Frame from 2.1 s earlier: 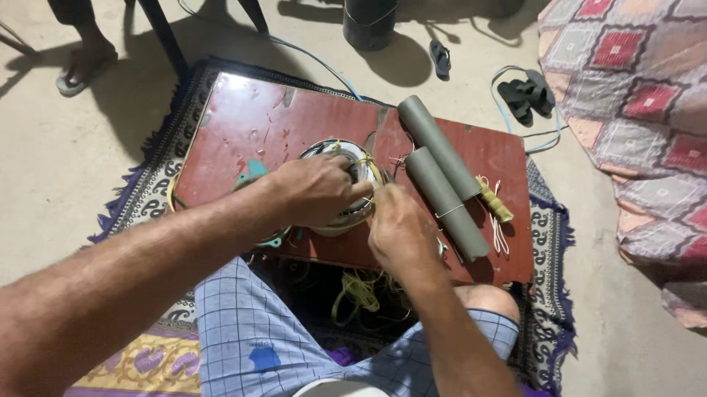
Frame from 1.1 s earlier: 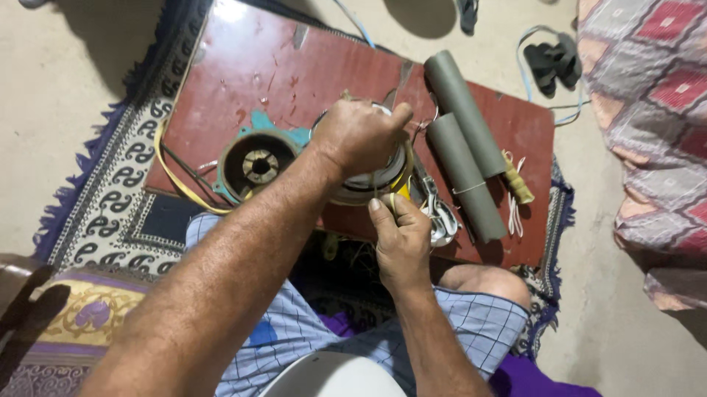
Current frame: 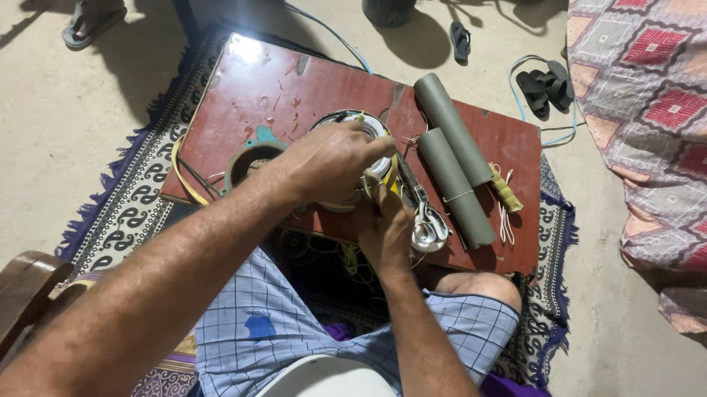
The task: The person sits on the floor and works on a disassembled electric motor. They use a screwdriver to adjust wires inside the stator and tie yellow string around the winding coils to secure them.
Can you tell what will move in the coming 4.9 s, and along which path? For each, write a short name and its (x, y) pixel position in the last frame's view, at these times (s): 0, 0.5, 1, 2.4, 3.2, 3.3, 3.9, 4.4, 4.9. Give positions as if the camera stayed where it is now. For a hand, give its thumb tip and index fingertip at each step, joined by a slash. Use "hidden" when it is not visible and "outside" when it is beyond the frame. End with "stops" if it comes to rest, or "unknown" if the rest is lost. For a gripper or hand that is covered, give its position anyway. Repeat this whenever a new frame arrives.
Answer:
yellow tying string: (370, 185) (376, 185) (400, 186) (393, 188) (366, 218) (364, 223) (360, 220) (358, 226) (363, 217)
left hand: (358, 175)/(388, 146) (355, 172)/(369, 149) (336, 181)/(364, 142) (351, 181)/(350, 162) (348, 190)/(349, 158) (343, 196)/(352, 158) (341, 194)/(349, 153) (348, 190)/(341, 162) (343, 214)/(352, 196)
right hand: (366, 197)/(367, 192) (366, 193)/(366, 175) (371, 177)/(365, 178) (377, 186)/(370, 182) (357, 213)/(351, 200) (360, 216)/(349, 199) (355, 212)/(348, 199) (345, 210)/(347, 209) (350, 217)/(348, 213)

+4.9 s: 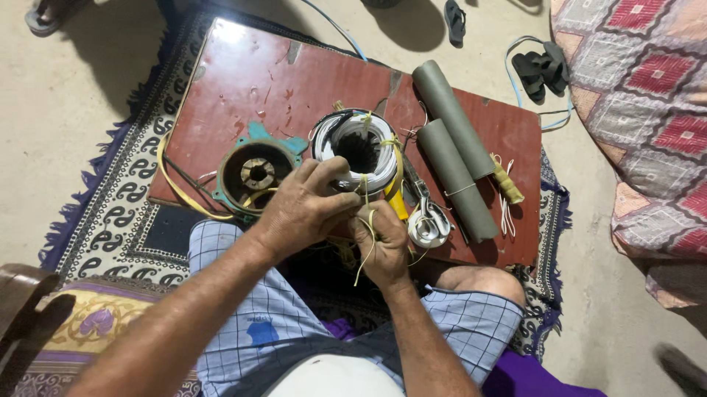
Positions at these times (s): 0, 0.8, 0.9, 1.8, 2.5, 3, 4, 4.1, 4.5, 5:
yellow tying string: (368, 221) (362, 186) (355, 185) (363, 186) (366, 198) (355, 201) (359, 204) (361, 206) (355, 219) (352, 187)
left hand: (347, 218)/(356, 200) (338, 198)/(331, 223) (342, 200)/(336, 224) (343, 199)/(342, 192) (378, 155)/(379, 137) (378, 136)/(378, 125) (358, 163)/(361, 169) (364, 158)/(376, 177) (341, 213)/(361, 191) (339, 196)/(348, 187)
right hand: (353, 220)/(351, 216) (368, 190)/(383, 202) (367, 190)/(385, 201) (368, 190)/(381, 201) (352, 221)/(361, 207) (337, 222)/(352, 212) (340, 230)/(353, 233) (341, 248)/(350, 238) (323, 253)/(347, 261) (387, 195)/(391, 152)

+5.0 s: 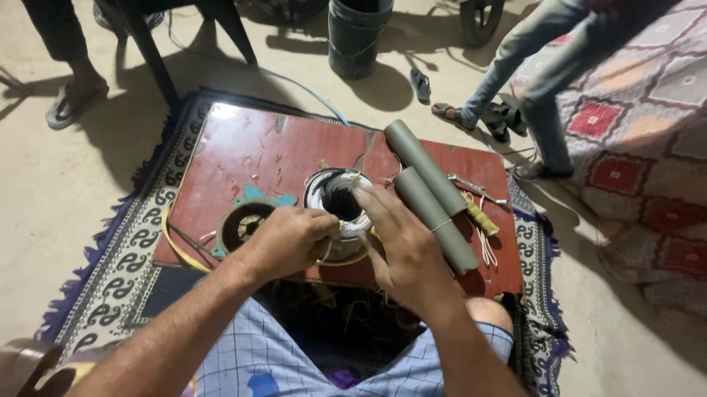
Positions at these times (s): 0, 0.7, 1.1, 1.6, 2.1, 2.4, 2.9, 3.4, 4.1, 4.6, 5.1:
yellow tying string: (337, 234) (342, 219) (338, 194) (343, 215) (341, 233) (340, 235) (352, 210) (358, 219) (341, 228) stops
left hand: (326, 243)/(333, 234) (333, 235)/(336, 226) (329, 233)/(333, 222) (321, 280)/(326, 272) (328, 255)/(337, 252) (328, 275)/(333, 276) (338, 247)/(342, 214) (349, 226)/(352, 217) (337, 228)/(350, 226) (335, 226)/(345, 207) (337, 234)/(343, 229)
right hand: (363, 236)/(361, 201) (353, 214)/(337, 191) (348, 207)/(346, 198) (361, 180)/(364, 179) (337, 191)/(334, 192) (342, 187)/(339, 191) (357, 194)/(353, 193) (357, 235)/(363, 200) (345, 225)/(351, 221) (357, 228)/(356, 221) (344, 224)/(341, 216)

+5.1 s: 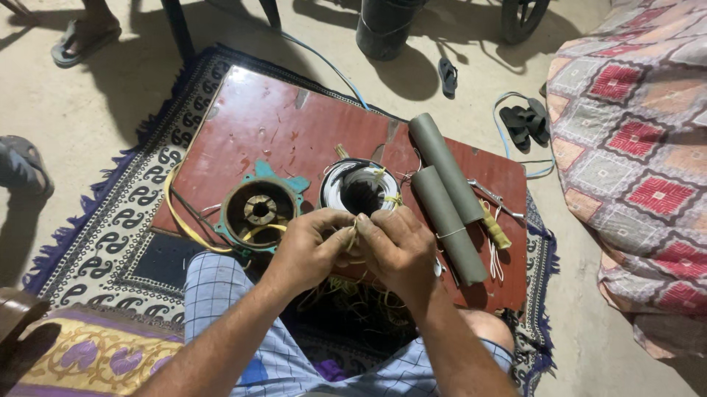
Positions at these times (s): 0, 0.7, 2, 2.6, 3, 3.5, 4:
yellow tying string: (355, 226) (361, 226) (361, 232) (359, 235) (383, 212) (364, 227) (350, 229)
large metal scissors: (417, 249) (417, 249) (416, 240) (417, 242) (413, 240) (372, 334) (342, 292)
left hand: (350, 234)/(356, 229) (313, 253)/(316, 254) (342, 249)/(348, 241) (345, 254)/(351, 247) (363, 232)/(366, 224) (369, 203)/(375, 197) (337, 210)/(342, 201)
right hand: (361, 227)/(360, 219) (431, 211)/(420, 217) (436, 252)/(439, 245) (448, 272)/(446, 265) (410, 252)/(411, 256) (373, 379)/(353, 371) (372, 345)/(334, 352)

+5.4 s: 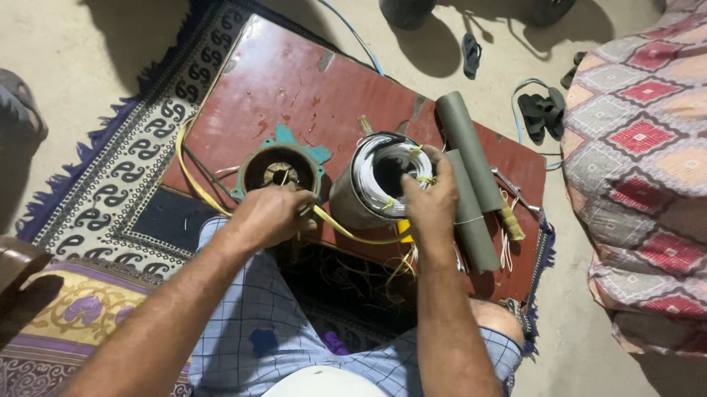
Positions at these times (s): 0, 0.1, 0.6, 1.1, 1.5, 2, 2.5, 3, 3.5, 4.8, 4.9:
motor stator with white windings: (382, 183) (380, 180) (369, 168) (379, 158) (387, 160) (389, 160) (387, 163) (383, 167) stops
yellow tying string: (289, 193) (284, 187) (284, 185) (299, 157) (313, 130) (314, 121) (346, 139) (373, 229) (308, 236) (359, 296) (362, 300)
left hand: (315, 224)/(319, 199) (314, 212)/(319, 203) (327, 208)/(323, 205) (335, 189)/(329, 168) (366, 187)/(372, 159) (364, 180)/(370, 160) (388, 197)/(375, 187) (403, 198)/(409, 166) (229, 127)/(246, 134) (346, 294)/(353, 278) (356, 311)/(364, 289)
right hand: (407, 177)/(425, 148) (412, 179)/(424, 150) (397, 156)/(381, 125) (412, 147)/(417, 118) (402, 195)/(397, 174) (405, 198)/(413, 162) (394, 236)/(401, 198) (403, 238)/(411, 216) (362, 295)/(359, 300) (379, 311)/(374, 317) (367, 308)/(364, 312)

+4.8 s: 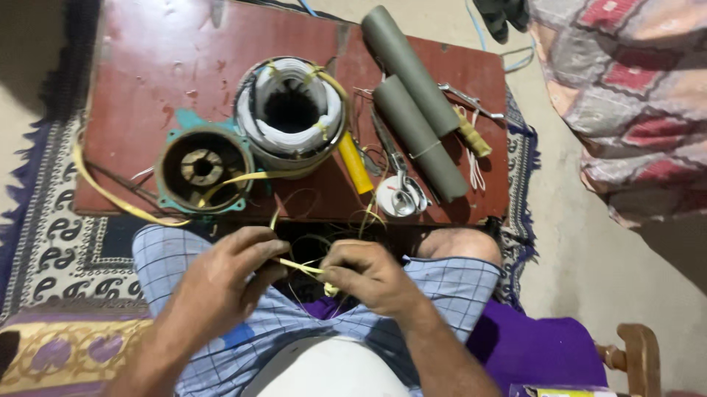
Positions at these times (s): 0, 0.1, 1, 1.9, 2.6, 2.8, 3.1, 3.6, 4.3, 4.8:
yellow tying string: (298, 266) (305, 269) (267, 273) (278, 288) (277, 281) (283, 281) (286, 284) (226, 297) (239, 281) (239, 293)
large metal scissors: (397, 168) (397, 168) (397, 168) (397, 168) (397, 168) (397, 168) (397, 168) (368, 175) (331, 187) (331, 187)
short grey roll tied with string: (419, 139) (419, 139) (419, 139) (413, 139) (415, 144) (402, 142) (393, 143) (407, 153) stops
left hand: (283, 269)/(285, 251) (298, 282)/(300, 258) (256, 287)/(265, 275) (257, 294)/(258, 270) (258, 282)/(259, 261) (268, 276)/(271, 255) (265, 282)/(269, 265) (175, 297)/(178, 281) (212, 288)/(226, 274) (225, 305)/(237, 283)
right hand: (325, 275)/(325, 281) (314, 274)/(316, 279) (282, 276)/(273, 275) (423, 180)/(454, 155) (409, 187)/(431, 162) (407, 189)/(416, 169) (401, 182)/(411, 170) (369, 210)/(371, 196) (206, 44)/(206, 29) (132, 188)/(134, 149)

